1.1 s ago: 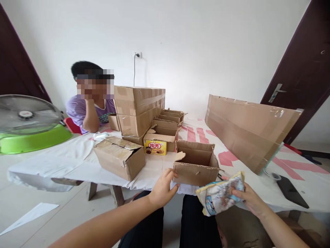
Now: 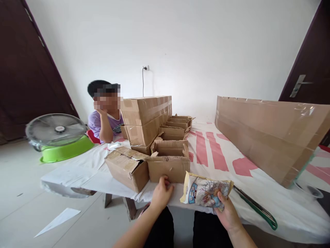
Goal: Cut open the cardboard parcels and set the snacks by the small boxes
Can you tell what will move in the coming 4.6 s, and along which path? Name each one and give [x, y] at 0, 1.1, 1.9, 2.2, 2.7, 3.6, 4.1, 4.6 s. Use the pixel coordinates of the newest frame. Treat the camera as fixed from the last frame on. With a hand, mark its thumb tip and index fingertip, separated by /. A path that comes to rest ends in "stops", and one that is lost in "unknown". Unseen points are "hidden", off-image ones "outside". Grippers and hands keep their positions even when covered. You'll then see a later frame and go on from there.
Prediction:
small open cardboard box: [169, 163] [172, 152] [174, 145] stops
colorful snack bag: [206, 192] [200, 199] [198, 199] [199, 200] [193, 188] [168, 159] stops
left hand: [172, 186]/[169, 180] [172, 168]/[173, 166] [172, 167]/[175, 165] [178, 190]/[187, 177] [184, 180]/[181, 176] [175, 177]/[172, 165] [176, 180]/[175, 174] [176, 183]/[176, 176]
right hand: [218, 192]/[217, 189] [211, 198]/[208, 193] [209, 197]/[206, 191] [209, 195]/[206, 187] [206, 191]/[205, 181] [180, 176]/[178, 172] [178, 190]/[178, 178] [179, 196]/[179, 184]

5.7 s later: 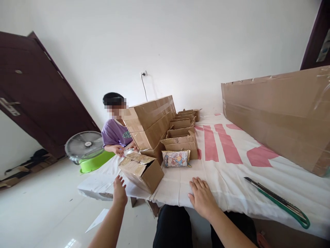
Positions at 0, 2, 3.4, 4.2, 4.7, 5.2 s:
taped cardboard parcel with torn seam: [141, 172] [196, 170] hidden [201, 182] stops
green utility knife: [278, 203] [278, 203] [278, 203] [199, 157] [204, 165] [235, 164]
right hand: [190, 193]/[190, 182] [215, 191]/[224, 173] [247, 195]/[238, 184] [211, 158]/[202, 153] [215, 163]/[206, 165] [252, 163]/[239, 161]

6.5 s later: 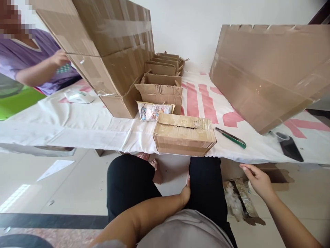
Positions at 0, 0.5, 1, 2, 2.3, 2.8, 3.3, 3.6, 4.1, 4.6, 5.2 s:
right hand: [243, 168]/[239, 166] [229, 175]/[226, 173] [232, 176]/[230, 175] [232, 160]/[229, 158] [237, 165]/[233, 162] [237, 152]/[232, 147] [204, 126]/[195, 122] [197, 123]/[193, 126] [197, 124]/[194, 127] [198, 122]/[192, 127] [200, 121]/[194, 126]

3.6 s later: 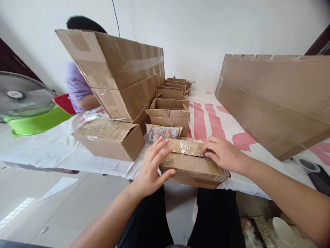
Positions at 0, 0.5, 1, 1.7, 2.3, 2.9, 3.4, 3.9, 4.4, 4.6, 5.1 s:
left hand: [174, 168]/[173, 151] [176, 168]/[178, 158] [176, 169]/[179, 158] [177, 169]/[179, 159] [176, 169]/[179, 159] [177, 170]/[179, 160] [202, 158]/[204, 153] [212, 161]/[207, 160] [212, 156]/[209, 160] [212, 158]/[211, 161] [212, 148]/[212, 150]
right hand: [207, 151]/[203, 154] [207, 152]/[203, 156] [208, 151]/[201, 155] [210, 149]/[204, 154] [222, 154]/[216, 158] [215, 155]/[212, 159] [220, 159]/[217, 159] [218, 170]/[219, 172] [217, 170]/[214, 171] stops

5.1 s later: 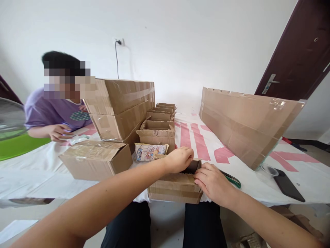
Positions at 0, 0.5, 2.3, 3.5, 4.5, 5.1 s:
taped cardboard parcel with torn seam: [175, 181] [177, 180] [177, 177] [171, 172] [150, 166] [157, 149]
small green and white carton: hidden hidden [180, 181] [182, 136] [172, 182] [168, 164]
left hand: [191, 160]/[191, 161] [187, 152]/[189, 151] [182, 175]/[183, 170] [181, 135]/[177, 128] [140, 181]/[134, 171] [147, 161]/[142, 157]
right hand: [195, 179]/[193, 181] [191, 176]/[190, 174] [189, 215]/[189, 213] [182, 145]/[186, 135] [172, 193]/[176, 174] [171, 172]/[174, 159]

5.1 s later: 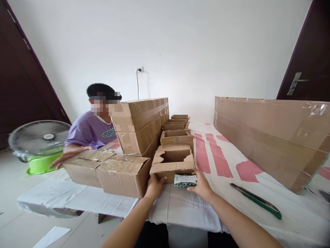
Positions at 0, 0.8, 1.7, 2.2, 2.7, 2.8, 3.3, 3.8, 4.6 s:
taped cardboard parcel with torn seam: [173, 163] [179, 148] stops
green utility knife: [257, 200] [257, 200] [257, 200] [257, 200] [257, 200] [257, 200] [257, 200] [246, 192] [178, 175]
small green and white carton: [186, 180] [181, 165] [182, 164] [182, 164] [182, 164] [182, 164] [182, 164] [182, 164] hidden
cardboard parcel with shiny taped top: [124, 175] [124, 175] [128, 176] [193, 190] [192, 188] [192, 189] [189, 190] [193, 190] [194, 192]
long taped cardboard parcel: [87, 167] [87, 167] [87, 167] [87, 167] [87, 183] [87, 185] [119, 191] stops
left hand: [164, 176]/[159, 171] [171, 160]/[165, 155] [116, 170]/[112, 166] [146, 180]/[147, 166] unknown
right hand: [189, 189]/[192, 174] [185, 170]/[190, 160] [187, 184]/[192, 168] [208, 204]/[217, 186] [214, 208]/[216, 194] [215, 208]/[216, 194] [226, 207]/[223, 199] [253, 200]/[247, 193] [183, 183]/[176, 171]

